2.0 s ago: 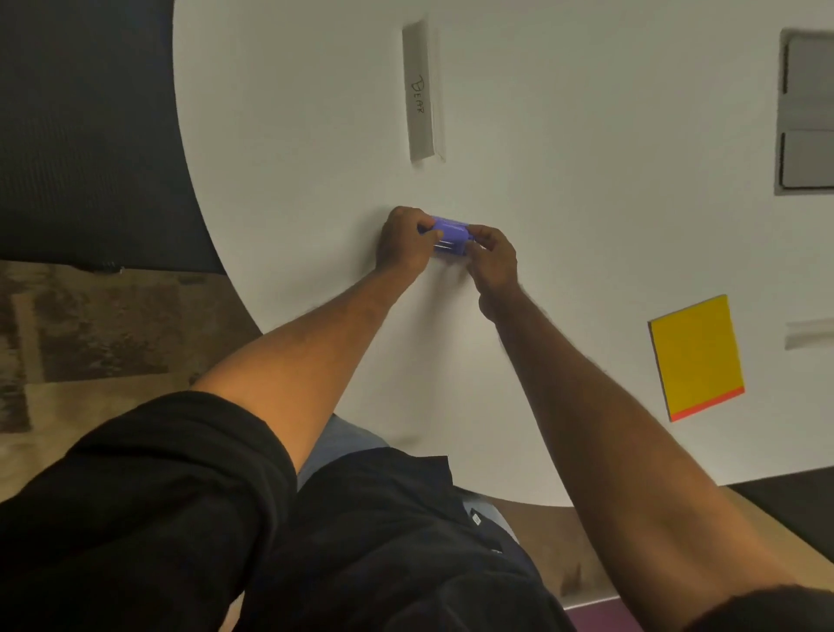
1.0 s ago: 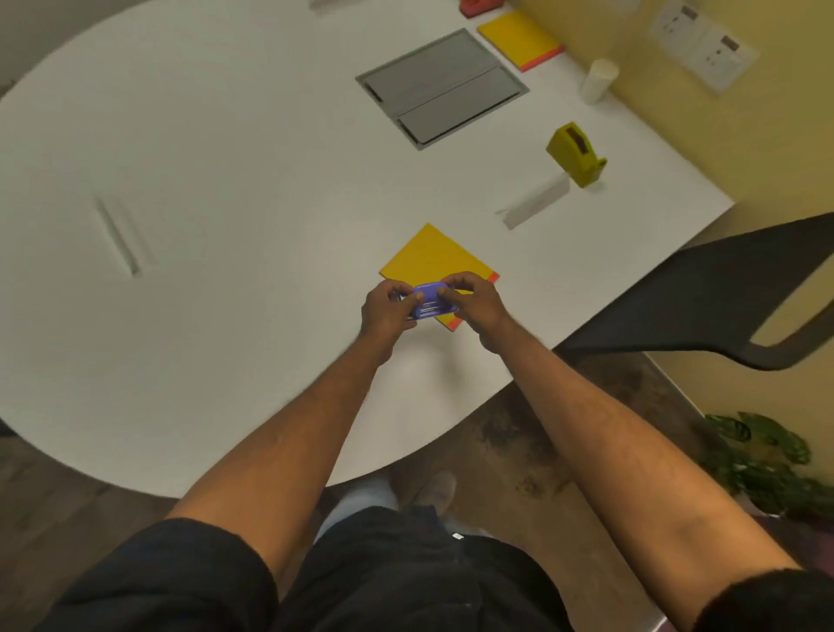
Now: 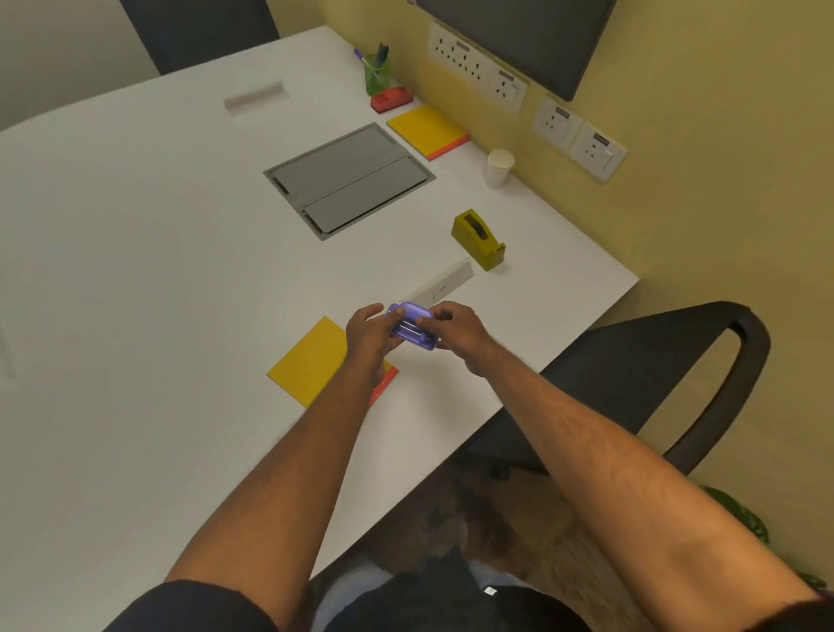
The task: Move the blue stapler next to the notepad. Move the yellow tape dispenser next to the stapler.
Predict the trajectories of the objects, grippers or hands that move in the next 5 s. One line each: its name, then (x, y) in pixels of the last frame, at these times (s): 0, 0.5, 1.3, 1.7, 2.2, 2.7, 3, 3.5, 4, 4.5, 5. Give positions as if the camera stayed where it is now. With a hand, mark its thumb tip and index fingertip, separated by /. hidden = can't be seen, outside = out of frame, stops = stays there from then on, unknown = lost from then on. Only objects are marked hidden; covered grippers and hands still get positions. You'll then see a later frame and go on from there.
blue-purple stapler (hole punch): (414, 326) (427, 284) (428, 191) (442, 172) (448, 163) (457, 160) stops
left hand: (402, 310)/(385, 308) (416, 272)/(404, 273) (416, 182)/(409, 183) (431, 164)/(425, 166) (438, 158)/(433, 157) (448, 155)/(448, 157) (450, 154)/(452, 151) (448, 150)/(445, 147) (450, 161)/(446, 159) (441, 204)/(436, 202) (455, 220)/(443, 214)
right hand: (420, 320)/(425, 323) (434, 277)/(438, 282) (436, 185)/(439, 189) (448, 167)/(452, 172) (452, 161)/(456, 163) (458, 163)/(455, 167) (456, 163)/(454, 164) (458, 166)/(458, 161) (456, 170)/(460, 165) (468, 196)/(468, 188) (498, 241)/(514, 230)

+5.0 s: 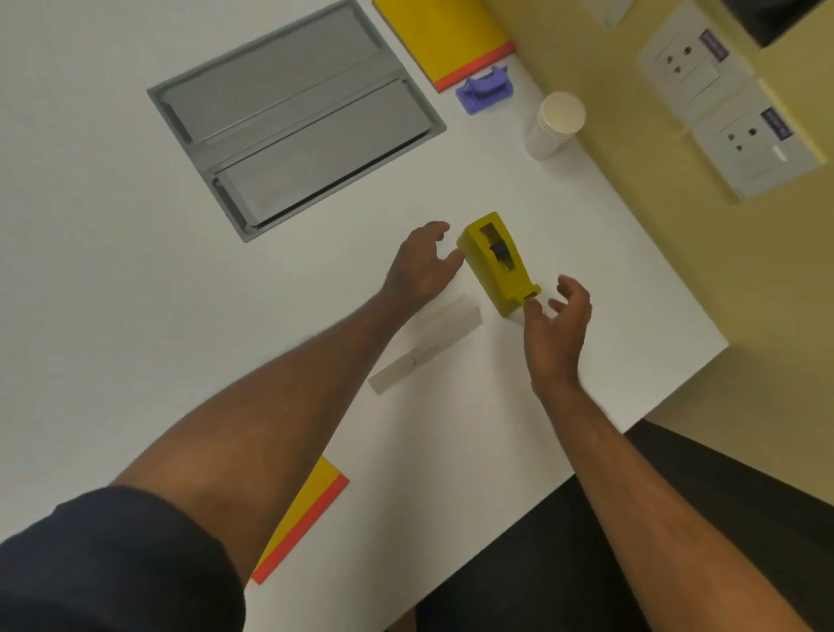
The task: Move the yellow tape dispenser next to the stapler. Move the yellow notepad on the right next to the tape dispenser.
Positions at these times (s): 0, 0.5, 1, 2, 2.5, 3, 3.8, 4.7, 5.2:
yellow tape dispenser: (498, 263) (501, 262) (503, 258) (487, 165) (498, 137) (496, 132) (510, 117) stops
left hand: (463, 248)/(445, 225) (484, 256)/(474, 207) (486, 242)/(482, 216) (484, 159)/(477, 147) (490, 126)/(485, 122) (455, 141)/(469, 132) (477, 124)/(481, 111) (427, 185)/(432, 170) (269, 359)/(273, 338)
right hand: (531, 297)/(561, 276) (504, 302)/(534, 277) (509, 291)/(529, 269) (496, 185)/(498, 178) (494, 147)/(506, 141) (501, 155)/(505, 140) (505, 138)/(517, 129) (510, 197)/(520, 178) (449, 333)/(452, 306)

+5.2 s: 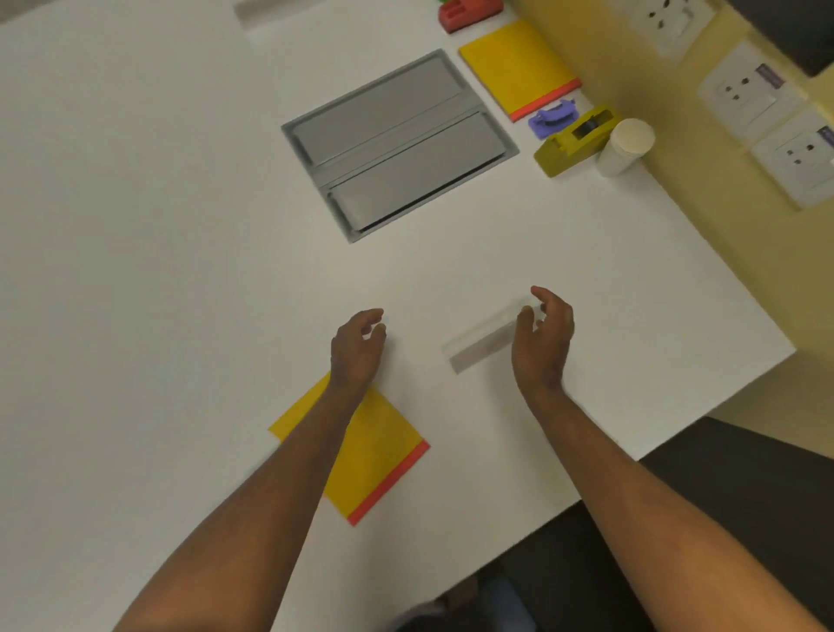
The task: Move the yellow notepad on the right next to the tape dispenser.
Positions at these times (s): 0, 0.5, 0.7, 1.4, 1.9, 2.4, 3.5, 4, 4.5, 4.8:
yellow notepad with red spine: (362, 450) (362, 450) (362, 450) (360, 429) (370, 415) (422, 289) (513, 71) stops
left hand: (381, 328)/(382, 313) (278, 473)/(279, 454) (275, 493)/(275, 474) (312, 494)/(305, 485) (316, 481)/(322, 468) (367, 325)/(368, 308) (478, 85)/(476, 76) unknown
right hand: (531, 313)/(533, 291) (405, 437)/(409, 409) (394, 453)/(406, 419) (402, 464)/(409, 434) (425, 461)/(412, 430) (499, 338)/(489, 300) (572, 86)/(577, 71) unknown

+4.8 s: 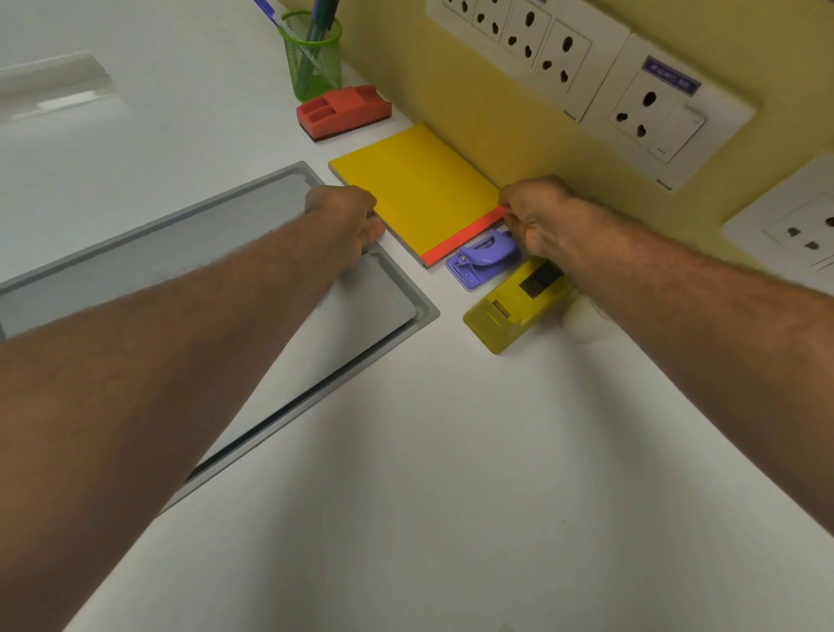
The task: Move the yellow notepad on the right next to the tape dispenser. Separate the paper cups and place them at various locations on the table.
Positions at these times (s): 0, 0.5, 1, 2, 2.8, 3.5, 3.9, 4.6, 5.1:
white paper cup: (586, 322) (586, 322) (586, 322) (586, 322) (586, 322) (621, 318) (670, 499) hidden hidden
left hand: (376, 202)/(368, 204) (376, 191)/(357, 185) (376, 206)/(374, 203) (541, 493)/(509, 432) (622, 367)/(571, 324) (641, 362)/(603, 295) (726, 577)/(647, 476) unknown
right hand: (500, 202)/(504, 198) (505, 206)/(509, 200) (521, 196)/(520, 188) (616, 532)/(617, 482) (655, 360)/(678, 327) (650, 358)/(653, 304) (723, 561)/(725, 475) unknown

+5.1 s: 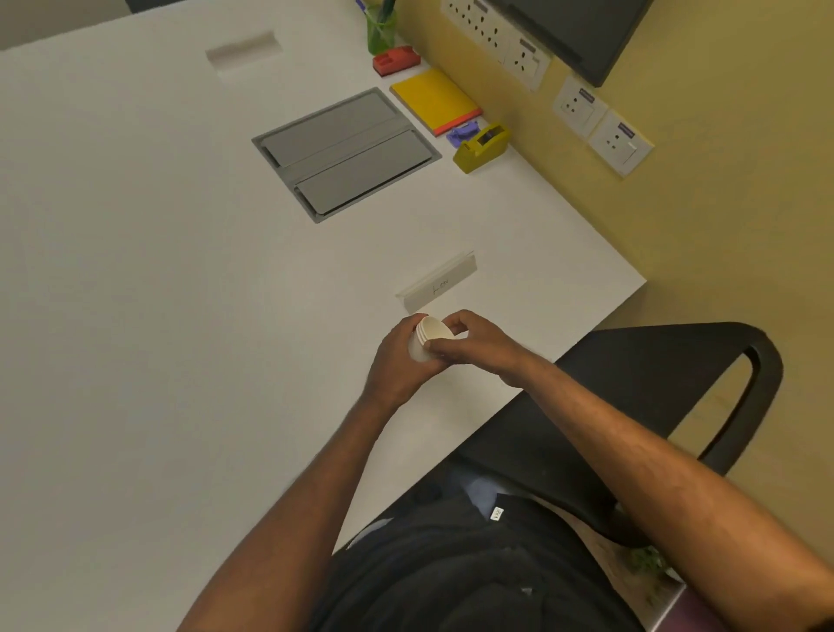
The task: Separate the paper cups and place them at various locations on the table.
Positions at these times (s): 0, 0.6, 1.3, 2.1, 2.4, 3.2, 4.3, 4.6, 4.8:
white paper cup: (437, 334) (457, 333) (514, 253) (502, 242) (500, 245) (500, 245) hidden hidden hidden
white paper cup: hidden hidden (428, 353) (430, 348) (428, 349) (328, 423) outside outside outside
white paper cup: (425, 343) (434, 350) (431, 354) (433, 347) (433, 349) (321, 443) outside outside outside
left hand: (459, 353)/(435, 321) (469, 363)/(437, 329) (453, 365)/(420, 341) (455, 358)/(422, 334) (454, 358)/(420, 336) (355, 445)/(312, 419) outside outside outside
right hand: (429, 343)/(439, 330) (468, 330)/(473, 315) (506, 264)/(521, 242) (495, 251)/(519, 221) (505, 252)/(525, 235) (320, 451)/(324, 425) outside outside outside

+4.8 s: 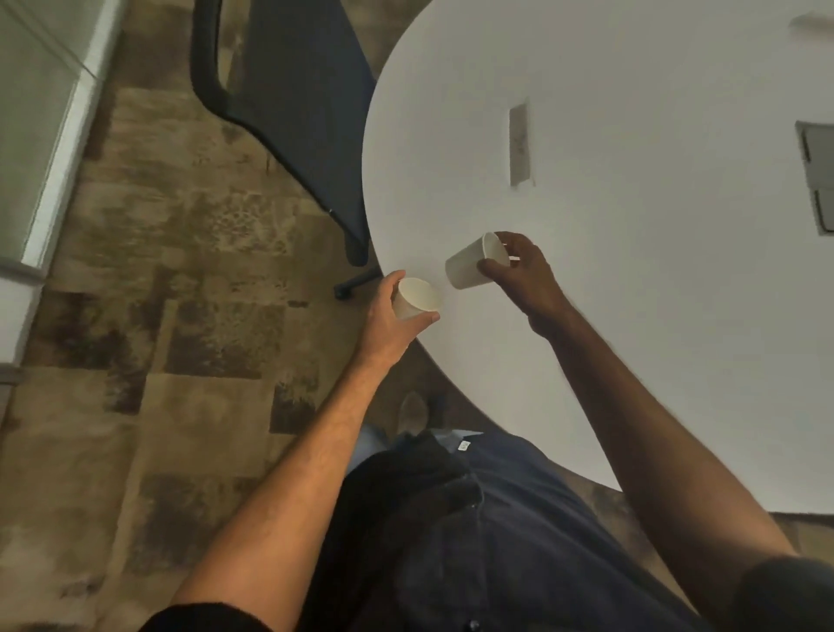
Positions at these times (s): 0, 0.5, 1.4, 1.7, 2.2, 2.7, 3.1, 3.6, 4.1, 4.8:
white paper cup: (476, 261) (531, 210) (540, 202) (534, 206) (533, 206) (533, 206) (533, 206) (533, 206) hidden hidden
white paper cup: (414, 298) (431, 203) (444, 159) (443, 167) (433, 173) (374, 224) (206, 254) (74, 133) (114, 0) outside
left hand: (438, 314)/(404, 274) (444, 221)/(430, 186) (454, 174)/(443, 145) (453, 183)/(442, 152) (442, 189)/(430, 159) (377, 249)/(376, 211) (211, 282)/(216, 244) (77, 158)/(85, 131) (113, 25)/(115, 8) outside
right hand: (481, 262)/(492, 240) (517, 205)/(558, 191) (523, 194)/(562, 188) (518, 201)/(556, 190) (517, 180)/(551, 175) (363, 219)/(383, 215) (185, 261)/(220, 238) (47, 142)/(89, 116) outside outside

